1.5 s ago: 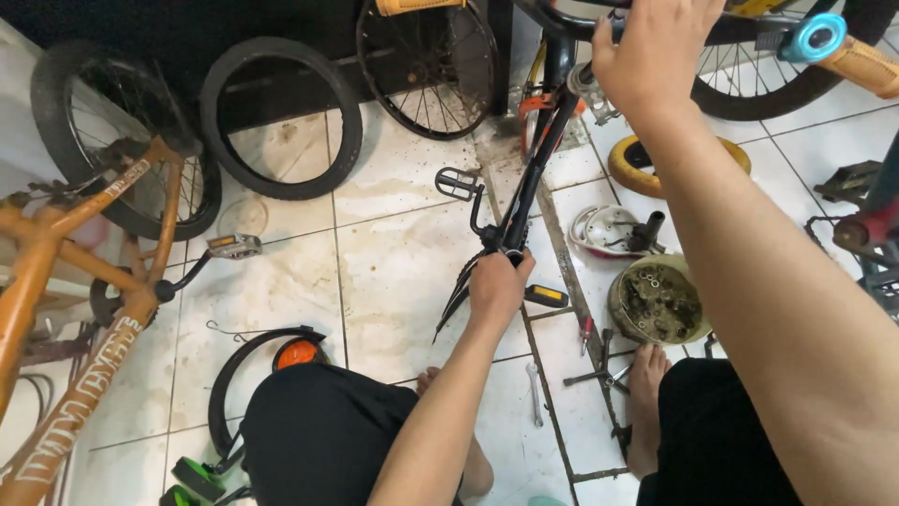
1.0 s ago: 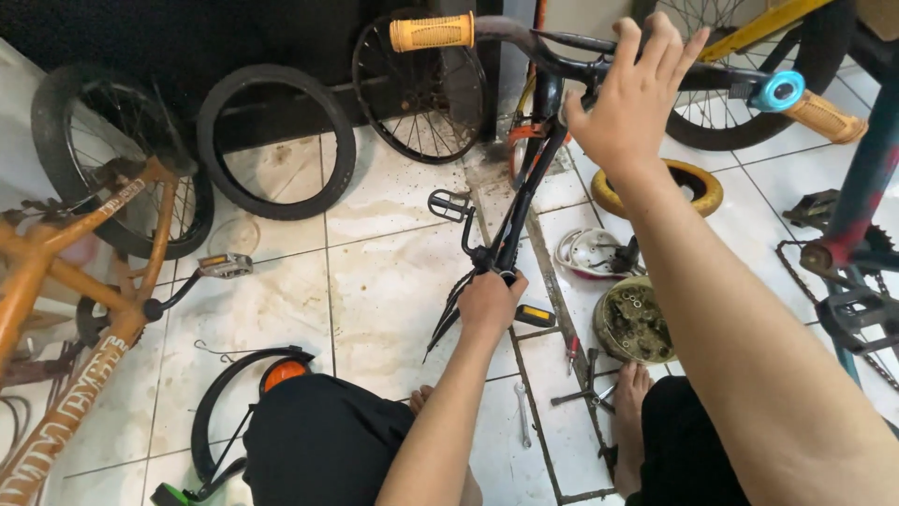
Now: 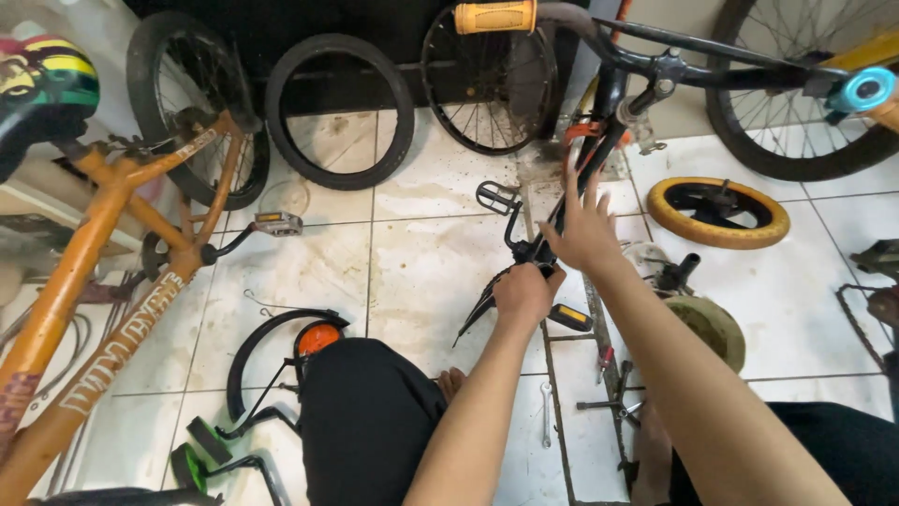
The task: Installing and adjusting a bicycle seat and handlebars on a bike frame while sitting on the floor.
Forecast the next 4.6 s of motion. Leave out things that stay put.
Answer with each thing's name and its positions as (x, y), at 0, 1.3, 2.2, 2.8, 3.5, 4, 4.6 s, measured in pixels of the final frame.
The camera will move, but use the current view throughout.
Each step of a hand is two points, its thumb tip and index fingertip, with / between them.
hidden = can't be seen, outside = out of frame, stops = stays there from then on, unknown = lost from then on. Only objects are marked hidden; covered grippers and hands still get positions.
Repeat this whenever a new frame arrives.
black bicycle frame with handlebars: (566, 200) (553, 182) (554, 183) (561, 194) (572, 218) stops
pink patterned bicycle seat with post: (649, 264) (649, 264) (649, 264) (649, 264) (649, 264) (649, 264) (630, 271)
left hand: (550, 269)/(537, 291) (550, 257)/(533, 279) (546, 257)/(528, 277) (553, 254)/(525, 271) (567, 294)/(534, 305) (568, 301)/(542, 318) (571, 306)/(543, 307)
right hand: (545, 225)/(575, 183) (609, 80)/(625, 43) (603, 105)/(643, 17) (537, 313)/(552, 295) (542, 322)/(539, 332) (578, 340)/(580, 335) (654, 282)/(678, 281)

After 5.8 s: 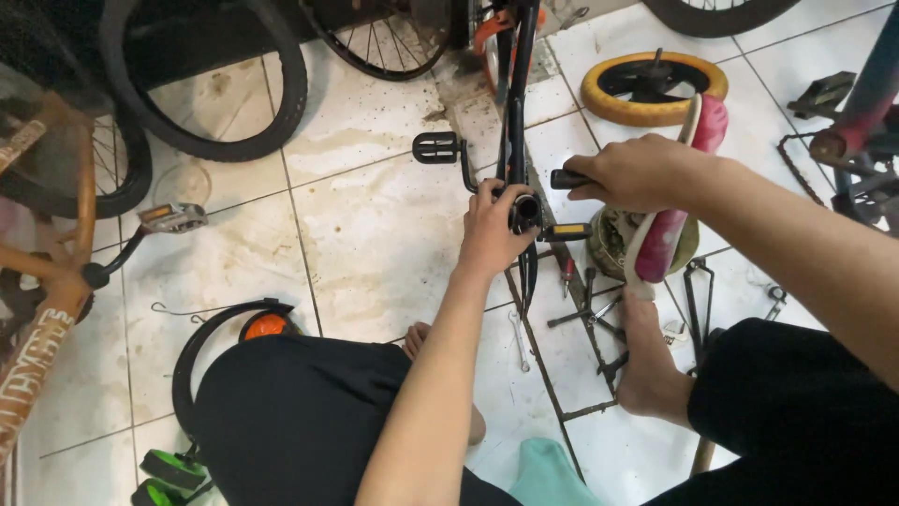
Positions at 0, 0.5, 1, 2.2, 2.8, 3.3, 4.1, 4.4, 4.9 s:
black bicycle frame with handlebars: (514, 124) (517, 103) (533, 111) (528, 115) (523, 116) (529, 117) (527, 111) (526, 113) (527, 133)
pink patterned bicycle seat with post: (674, 197) (651, 217) (648, 236) (607, 182) (650, 181) (608, 199) (568, 237) (569, 238) (556, 231)
left hand: (532, 227)/(529, 188) (537, 228)/(534, 184) (589, 222)/(562, 181) (530, 180)/(537, 182) (527, 231)/(537, 182) (537, 228)/(543, 187) (524, 208)/(540, 184) (525, 212)/(543, 185) (524, 217)/(536, 187)
right hand: (579, 189)/(585, 171) (567, 191)/(580, 185) (555, 209)/(579, 207) (619, 101)/(586, 140) (605, 143)/(614, 149) (564, 158)/(588, 157) (521, 221)/(560, 202) (524, 223)/(555, 206) (527, 224)/(540, 214)

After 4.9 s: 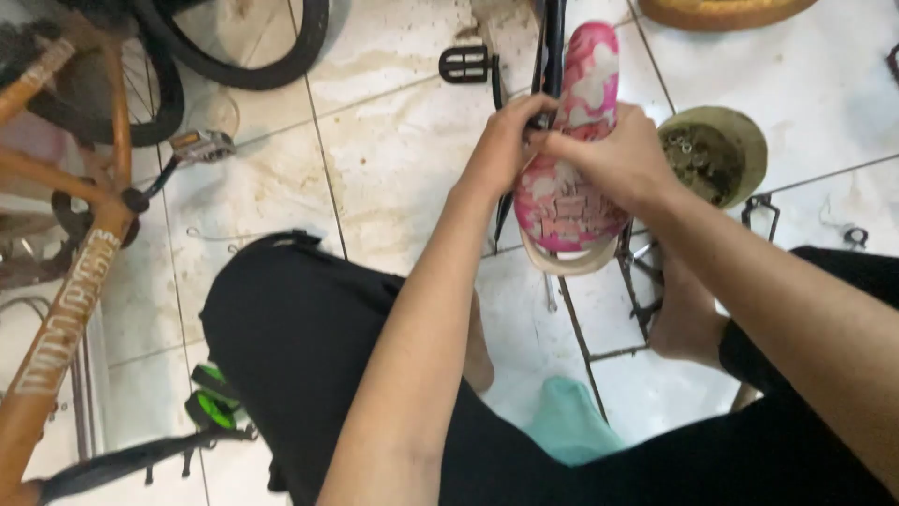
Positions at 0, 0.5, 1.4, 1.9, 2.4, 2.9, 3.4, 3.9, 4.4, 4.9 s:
black bicycle frame with handlebars: (549, 49) (554, 38) (547, 15) (559, 8) (564, 1) (564, 1) outside (559, 36) outside outside
pink patterned bicycle seat with post: (573, 162) (568, 173) (554, 174) (564, 184) (579, 184) stops
left hand: (543, 149)/(556, 113) (539, 113)/(561, 103) (512, 75)/(562, 113) (525, 74)/(566, 116) (557, 62)/(558, 41) outside outside outside outside outside
right hand: (535, 153)/(553, 142) (528, 142)/(557, 125) (582, 94)/(665, 18) (571, 112)/(636, 47) outside outside outside outside outside outside

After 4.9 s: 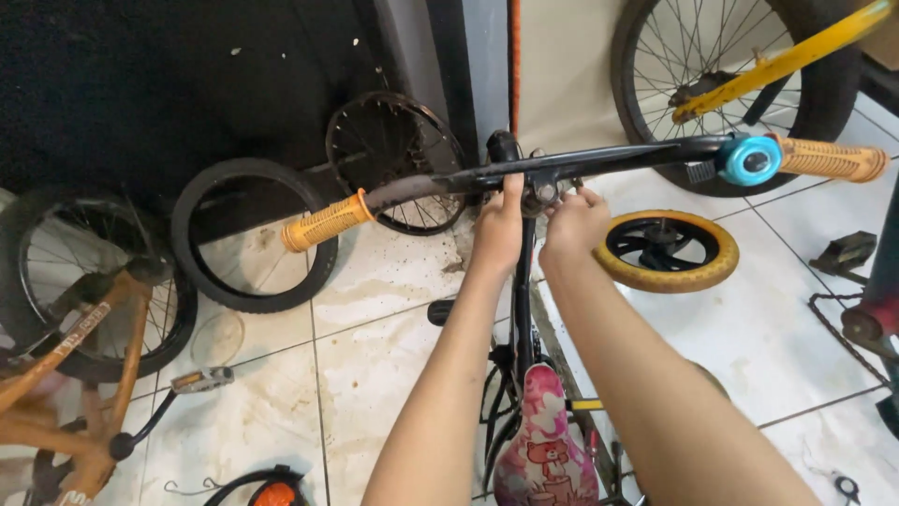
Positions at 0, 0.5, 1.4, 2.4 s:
black bicycle frame with handlebars: (524, 267) (527, 272) (523, 274) (533, 284)
pink patterned bicycle seat with post: (545, 443) (545, 443) (545, 443) (559, 404)
small metal clamp: (569, 190) hidden hidden (474, 471)
left hand: (518, 168)/(524, 193) (518, 171)/(525, 196) (515, 201)/(525, 238) (595, 448)/(510, 380)
right hand: (569, 195)/(578, 188) (545, 188)/(536, 178) (549, 227)/(550, 243) (603, 459)/(593, 461)

